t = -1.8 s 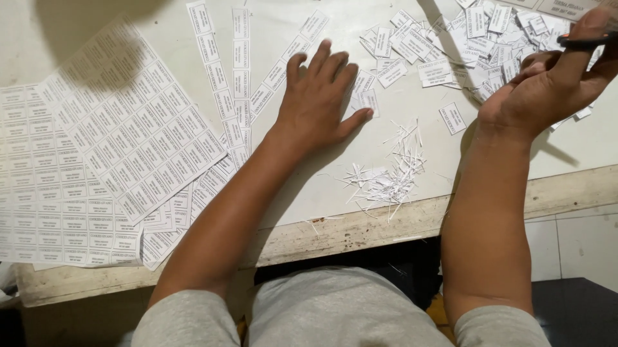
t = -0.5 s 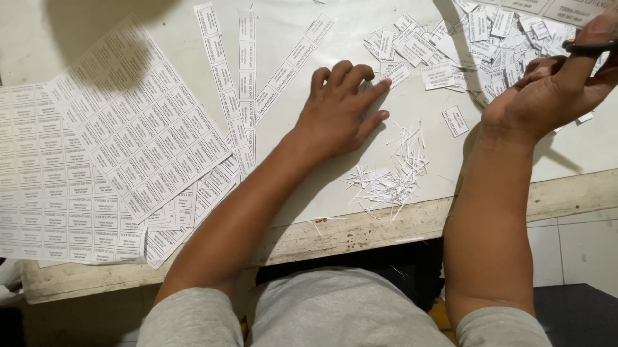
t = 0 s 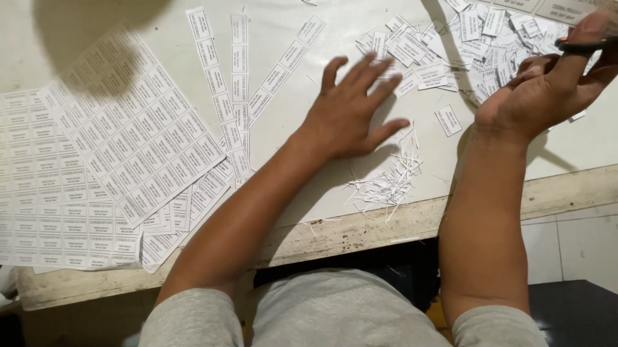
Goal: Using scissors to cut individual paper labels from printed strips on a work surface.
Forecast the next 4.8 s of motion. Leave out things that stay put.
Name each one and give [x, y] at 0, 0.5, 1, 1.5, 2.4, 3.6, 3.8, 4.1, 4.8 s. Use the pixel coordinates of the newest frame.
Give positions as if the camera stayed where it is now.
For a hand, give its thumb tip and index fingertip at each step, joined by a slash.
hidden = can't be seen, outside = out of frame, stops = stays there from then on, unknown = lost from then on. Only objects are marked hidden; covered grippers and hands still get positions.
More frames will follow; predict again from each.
black-handled scissors: [589, 46] [609, 48] [600, 41] [498, 6] [436, 32] [377, 78] stops
printed label strip: [560, 9] [585, 4] outside [360, 44] [335, 49] [324, 37] [324, 37] [327, 38] [307, 41]
pile of cut paper labels: [468, 54] [493, 46] [465, 52] stops
left hand: [406, 123]/[400, 76] [460, 131]/[460, 85] [445, 153]/[452, 118] [381, 51]/outside [346, 54]/[349, 34] [355, 43]/[354, 41] [355, 43]/[355, 44] [358, 46]/[356, 49] [359, 47]/[359, 48]
right hand: [597, 26]/[603, 21] outside [597, 23]/[598, 30] [429, 30]/[463, 8] [381, 61]/[409, 41] [352, 124]/[356, 88] [354, 122]/[359, 89] [356, 121]/[362, 88] [355, 116]/[363, 87]

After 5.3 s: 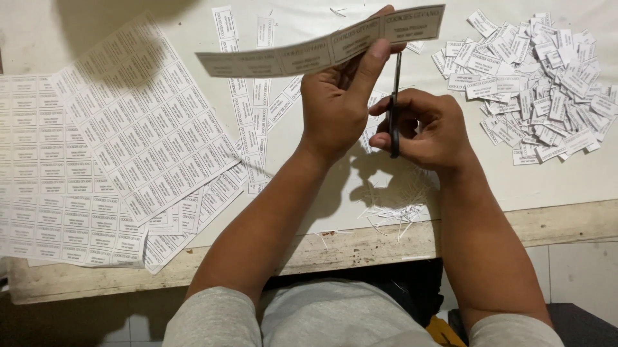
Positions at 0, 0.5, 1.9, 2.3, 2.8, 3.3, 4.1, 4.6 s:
black-handled scissors: [394, 104] [398, 101] [410, 97] [424, 87] [503, 58] [507, 55] [396, 104] [408, 100]
printed label strip: [326, 52] [346, 44] [360, 55] [336, 49] [354, 59] [358, 56] [356, 46] [369, 56]
left hand: [386, 49]/[385, 14] [389, 50]/[397, 49] [406, 69]/[407, 73] [398, 66]/[403, 66] [424, 90]/[423, 87] [400, 74]/[400, 68] [392, 55]/[397, 50] [403, 65]/[406, 75]
right hand: [372, 142]/[379, 112] [375, 139]/[380, 112] [386, 138]/[390, 107] [389, 120]/[399, 99] [440, 79]/[470, 60] [444, 73]/[470, 57] [373, 147]/[378, 111] [383, 143]/[390, 104]

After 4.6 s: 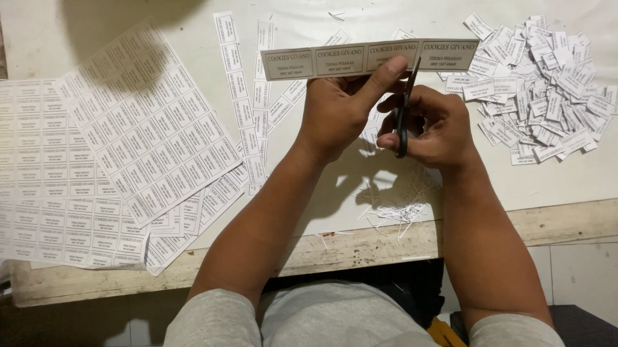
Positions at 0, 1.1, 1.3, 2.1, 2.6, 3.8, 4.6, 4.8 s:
black-handled scissors: [407, 101] [408, 96] [409, 97] [474, 68] [485, 63] [400, 112] [411, 101] [413, 100]
printed label strip: [367, 59] [369, 61] [341, 64] [358, 54] [357, 51] [382, 50] [397, 63] [398, 64]
left hand: [400, 67]/[404, 77] [403, 71]/[410, 77] [403, 71]/[407, 76] [410, 85]/[409, 84] [406, 80]/[411, 74] [392, 65]/[389, 56] [405, 76]/[398, 76] [404, 77]/[399, 73]
right hand: [382, 144]/[389, 105] [382, 136]/[392, 105] [384, 137]/[395, 108] [425, 86]/[454, 71] [424, 86]/[449, 62] [379, 157]/[380, 122] [385, 144]/[392, 115] [386, 143]/[392, 113]

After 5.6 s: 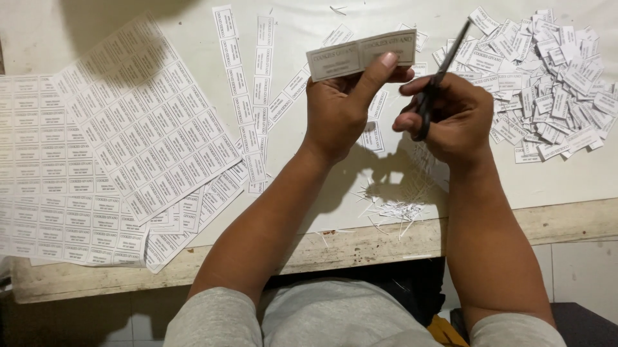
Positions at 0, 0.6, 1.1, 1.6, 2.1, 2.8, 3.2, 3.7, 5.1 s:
black-handled scissors: [437, 79] [497, 64] [403, 105] [412, 100] [415, 96] [420, 90] [523, 57] [522, 56] [482, 62]
printed label strip: [361, 55] [413, 70] [407, 31] [427, 56] [421, 58] [386, 49] [391, 71] [392, 116] [392, 116]
printed label strip: [296, 84] [296, 84] [296, 84] [296, 84] [296, 84] [296, 84] [296, 84] [296, 84] [288, 66]
left hand: [393, 61]/[401, 56] [408, 79]/[405, 69] [386, 51]/[393, 50] [405, 69]/[408, 71] [406, 70]/[406, 82] [393, 64]/[397, 60] [385, 62]/[380, 90] [388, 74]/[383, 74] [295, 60]/[282, 44]
right hand: [397, 122]/[406, 94] [441, 81]/[453, 83] [376, 150]/[382, 121] [386, 143]/[391, 116] [386, 139]/[393, 112] [386, 129]/[396, 108] [465, 65]/[475, 60] [467, 64]/[475, 61] [424, 79]/[439, 70]

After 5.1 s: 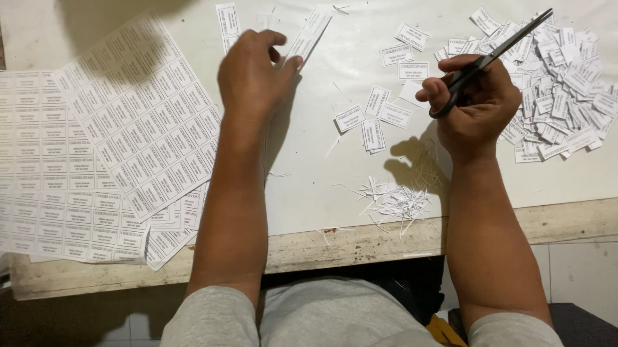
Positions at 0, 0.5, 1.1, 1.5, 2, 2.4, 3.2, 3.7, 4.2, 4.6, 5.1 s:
black-handled scissors: [485, 62] [475, 63] [473, 63] [480, 59] [461, 52] [483, 55] [478, 86] [387, 119] [393, 110] [396, 109] [397, 106]
printed label strip: [228, 21] [249, 83] [251, 85] [272, 47] [346, 98] [363, 77] [367, 73] [344, 62] [354, 71] stops
printed label strip: [293, 64] [281, 78] stops
left hand: [298, 59]/[284, 43] [273, 66]/[251, 48] [256, 60]/[235, 45] [284, 25]/[288, 24] [385, 79]/[392, 91] [417, 110]/[400, 113] [390, 86]/[390, 73] [362, 68]/[360, 64] [383, 76]/[381, 76] [385, 76]/[385, 81] [386, 76]/[387, 81]
right hand: [427, 78]/[441, 70] [421, 78]/[435, 71] [420, 78]/[435, 71] [423, 80]/[436, 68] [414, 66]/[428, 57] [424, 66]/[446, 50] [417, 90]/[441, 66] [368, 158]/[370, 129] [361, 152]/[373, 130] [365, 146]/[376, 127] [369, 142]/[378, 122]

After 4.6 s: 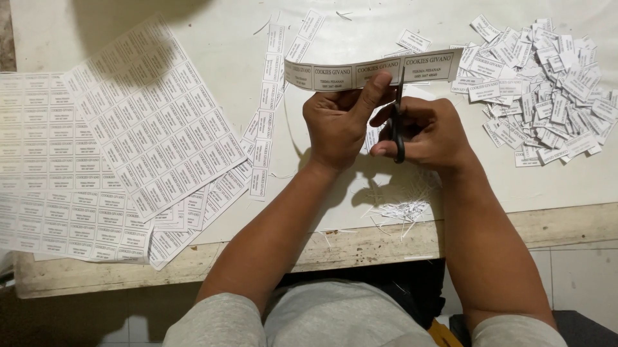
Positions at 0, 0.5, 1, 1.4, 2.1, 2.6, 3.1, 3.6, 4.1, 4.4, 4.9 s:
black-handled scissors: [398, 112] [399, 109] [422, 90] [484, 72] [473, 71] [393, 115] [399, 111] [401, 106] [455, 77] [472, 73] [390, 118]
printed label strip: [361, 74] [361, 76] [332, 75] [358, 74] [347, 68] [341, 79] [349, 85] [339, 86] [341, 85] [355, 78] [346, 70]
left hand: [387, 79]/[387, 84] [388, 79]/[390, 84] [372, 74]/[382, 67] [381, 83]/[385, 71] [370, 79]/[360, 65] [374, 77]/[369, 79] [385, 83]/[375, 98] [386, 84]/[381, 84] [394, 90]/[391, 82] [387, 86]/[390, 83] [372, 77]/[371, 72]
right hand: [367, 148]/[378, 129] [371, 144]/[380, 125] [382, 124]/[389, 97] [437, 83]/[441, 84] [424, 91]/[432, 85] [373, 158]/[375, 131] [376, 151]/[381, 129] [376, 146]/[385, 130] [407, 102]/[420, 85] [428, 87]/[437, 87] [370, 159]/[377, 131]

